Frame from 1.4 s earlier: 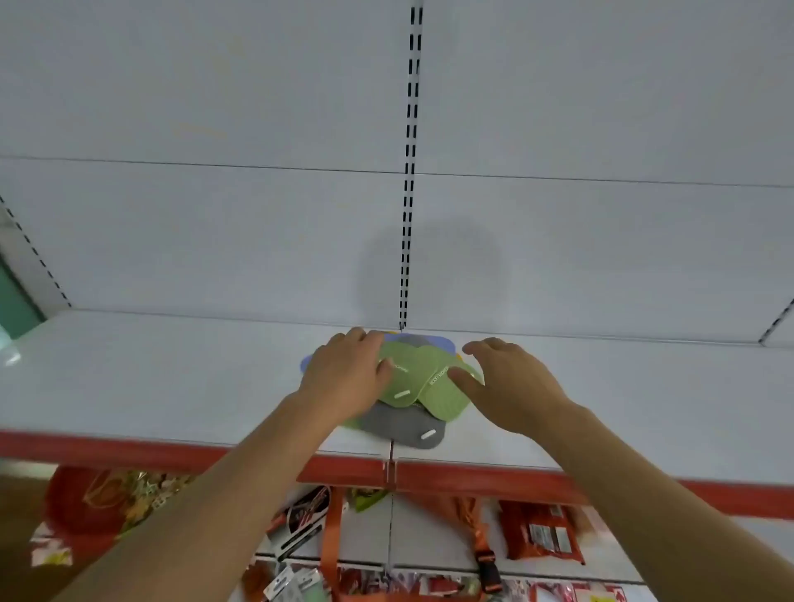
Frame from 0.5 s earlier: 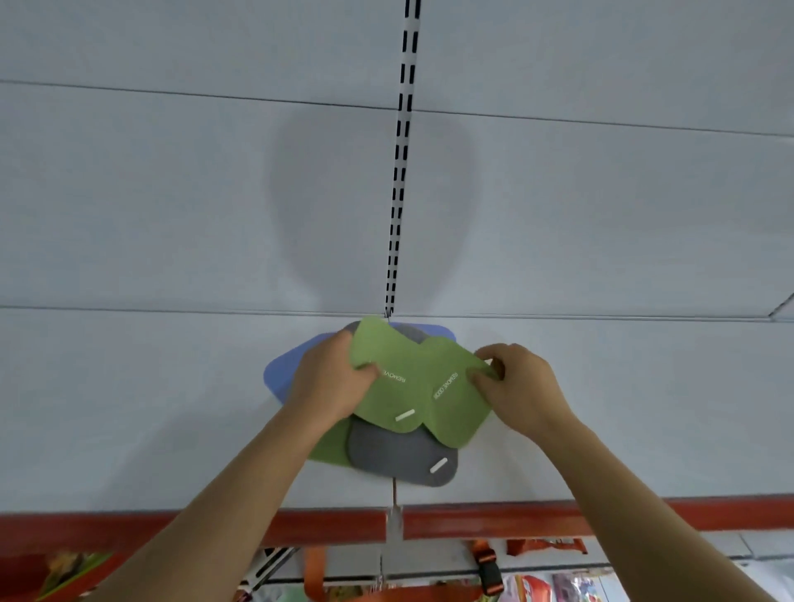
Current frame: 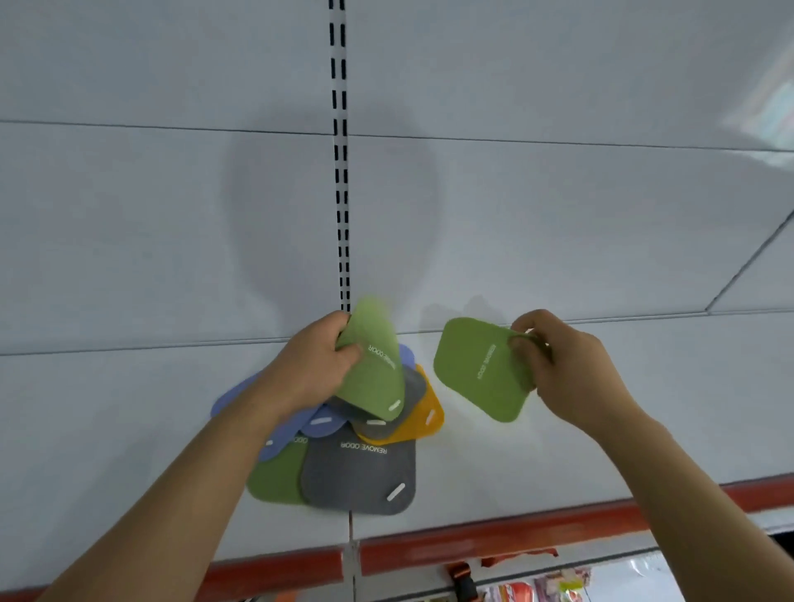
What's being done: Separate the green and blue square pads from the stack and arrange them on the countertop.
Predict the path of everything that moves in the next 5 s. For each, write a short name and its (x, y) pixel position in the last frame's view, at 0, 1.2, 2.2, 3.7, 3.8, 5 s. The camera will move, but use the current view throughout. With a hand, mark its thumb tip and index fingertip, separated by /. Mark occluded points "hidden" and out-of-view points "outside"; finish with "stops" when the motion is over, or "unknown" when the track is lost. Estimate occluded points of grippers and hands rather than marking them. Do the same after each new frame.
green square pad: (371, 360) (779, 339) stops
green square pad: (484, 367) outside (791, 335) stops
blue square pad: (254, 407) (254, 407) (254, 407) (254, 407) (254, 407) (303, 407)
gray square pad: (395, 403) (395, 403) (395, 403) (395, 403) (395, 403) (374, 392)
left hand: (357, 345)/(360, 347) (776, 331)/(776, 328) (748, 330)/(725, 327) (389, 433)/(341, 416) (356, 420)/(317, 416) (323, 385)/(317, 363)
right hand: (525, 344)/(518, 343) outside outside (447, 415)/(434, 378) (421, 404)/(414, 372) (376, 384)/(418, 359)

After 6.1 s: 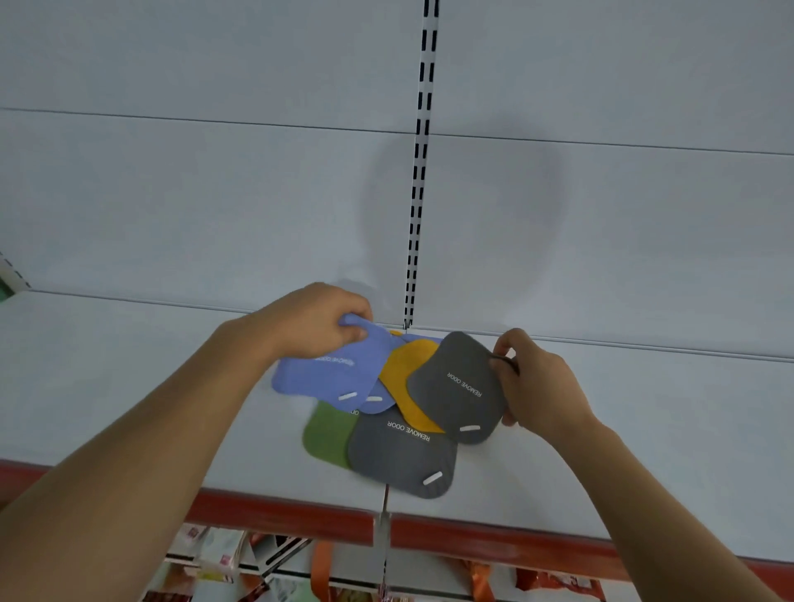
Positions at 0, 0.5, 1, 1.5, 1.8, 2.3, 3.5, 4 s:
blue square pad: (335, 365) (478, 344) outside outside outside outside outside outside
gray square pad: (459, 387) (600, 377) outside outside outside outside outside outside
left hand: (360, 331)/(365, 332) (476, 323)/(479, 313) outside outside outside outside outside outside
right hand: (503, 361)/(500, 363) (667, 379)/(649, 365) outside outside outside outside outside outside

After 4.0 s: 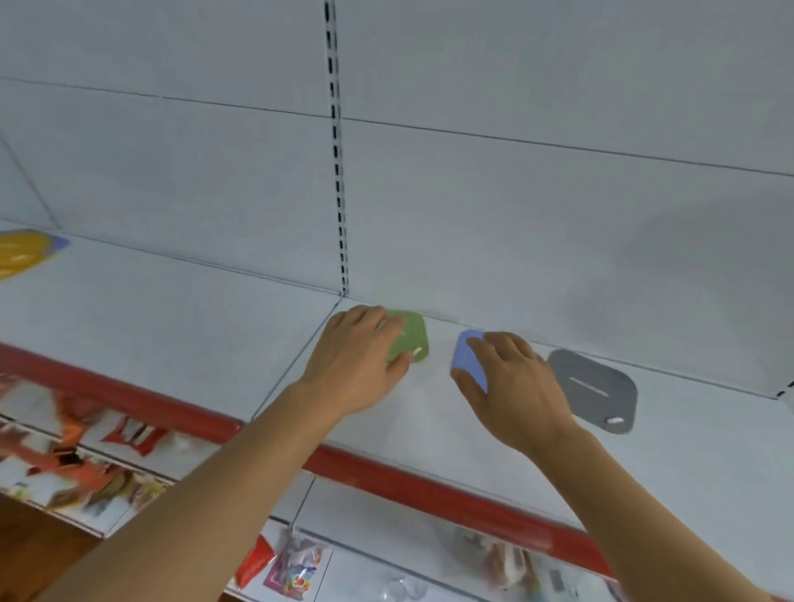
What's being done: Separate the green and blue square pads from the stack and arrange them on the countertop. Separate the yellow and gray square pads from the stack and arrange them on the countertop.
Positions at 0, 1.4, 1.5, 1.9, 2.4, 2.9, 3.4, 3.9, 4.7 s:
blue square pad: outside outside outside outside outside outside outside (93, 355) (446, 374)
yellow square pad: outside outside outside outside (8, 265) outside outside (53, 422) (509, 470)
left hand: (406, 356)/(393, 332) outside outside outside outside outside (11, 234)/(24, 233) (131, 332)/(151, 333) (444, 350)/(452, 347)
right hand: (460, 371)/(476, 348) outside outside/(5, 268) outside/(30, 261) outside/(61, 254) (16, 245)/(13, 245) (5, 279)/outside (90, 457)/(88, 454) (556, 503)/(555, 495)

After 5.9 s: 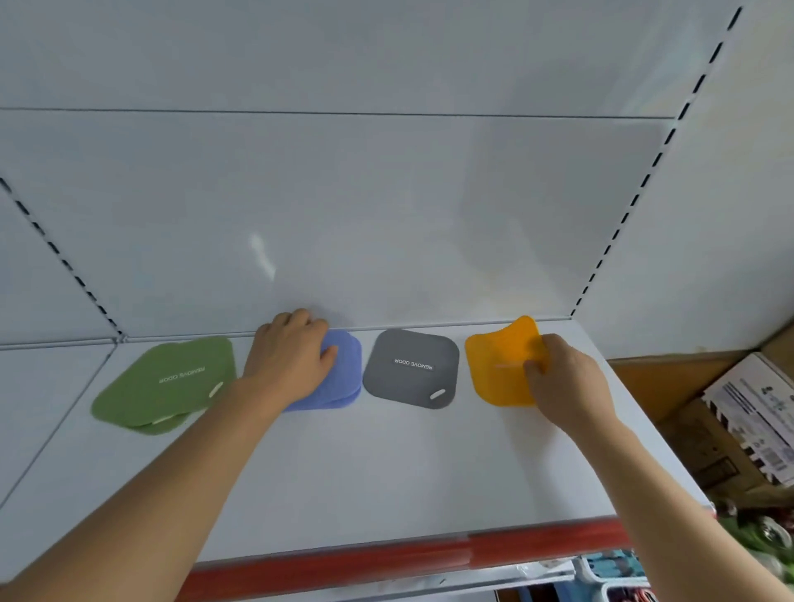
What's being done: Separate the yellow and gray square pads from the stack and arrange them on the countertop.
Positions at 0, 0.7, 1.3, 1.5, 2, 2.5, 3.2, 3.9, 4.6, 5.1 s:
blue square pad: (323, 366) (305, 369) stops
left hand: (331, 349)/(318, 338) (331, 373)/(307, 345) outside outside outside outside outside outside outside outside
right hand: (538, 367)/(541, 357) (456, 367)/(476, 338) outside/(19, 505) outside outside outside outside outside outside outside

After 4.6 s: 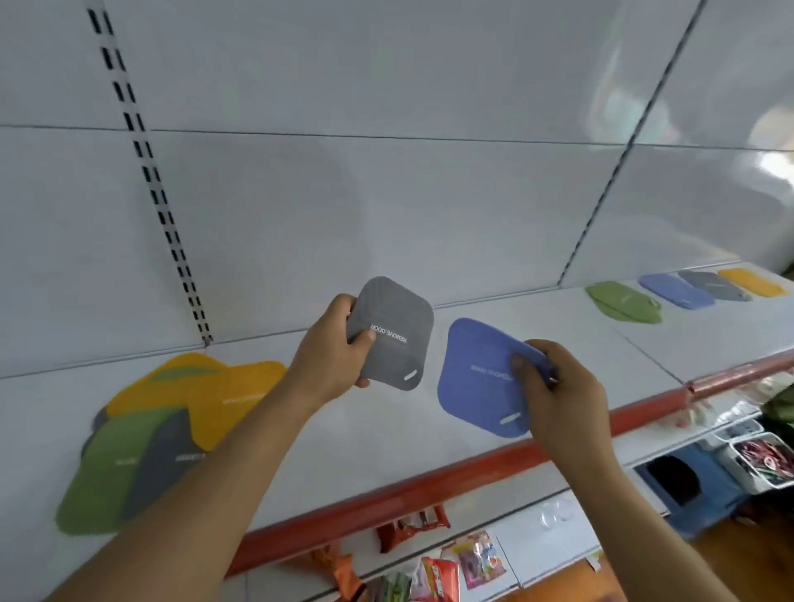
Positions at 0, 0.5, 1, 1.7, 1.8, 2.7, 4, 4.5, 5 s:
gray square pad: (391, 333) (659, 346) (729, 328) (732, 284) (727, 284) (706, 293) stops
blue square pad: (493, 376) outside outside outside outside outside (674, 293) stops
left hand: (368, 330)/(365, 314) (645, 339)/(640, 323) (717, 320)/(711, 313) (727, 281)/(718, 276) (722, 282)/(710, 278) (688, 287)/(682, 287) (664, 294)/(628, 286) (622, 328)/(583, 310) (503, 442)/(448, 425)
right hand: (527, 366)/(518, 358) outside outside outside outside outside (679, 284)/(674, 267) (646, 324)/(618, 303) (548, 422)/(506, 380)

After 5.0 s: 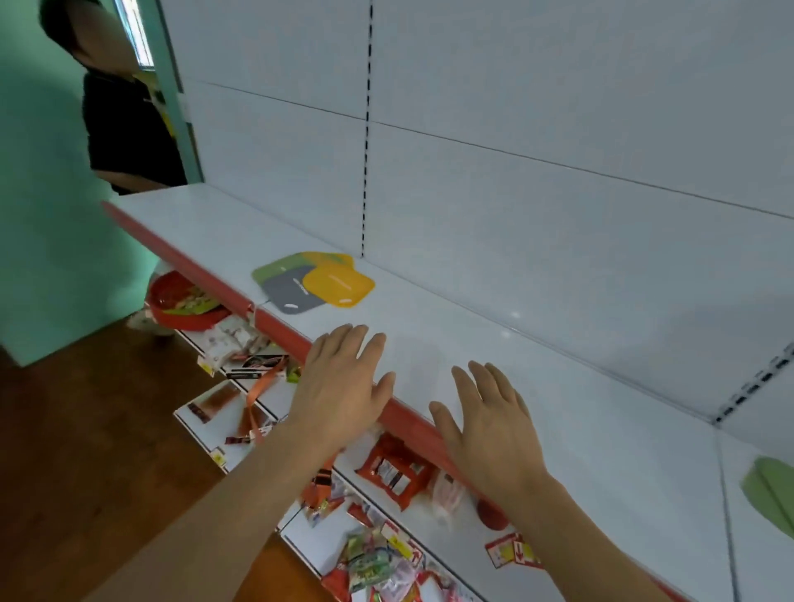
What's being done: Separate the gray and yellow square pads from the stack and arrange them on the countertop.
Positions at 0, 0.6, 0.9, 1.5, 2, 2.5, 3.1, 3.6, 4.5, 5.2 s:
gray square pad: (293, 290) (293, 290) (293, 290) (289, 285) (326, 266) (463, 361) outside outside outside outside
yellow square pad: (337, 284) (337, 284) (332, 285) (344, 299) (377, 295) (534, 480) outside outside outside outside
left hand: (388, 378)/(375, 345) (316, 281)/(308, 271) (312, 275)/(298, 274) (305, 284)/(297, 277) (347, 258)/(339, 260) (471, 347)/(481, 334) outside outside outside outside
right hand: (437, 404)/(457, 373) (347, 300)/(370, 295) (331, 286)/(360, 273) (366, 304)/(365, 299) (405, 299)/(404, 294) (587, 513)/(584, 504) outside unknown

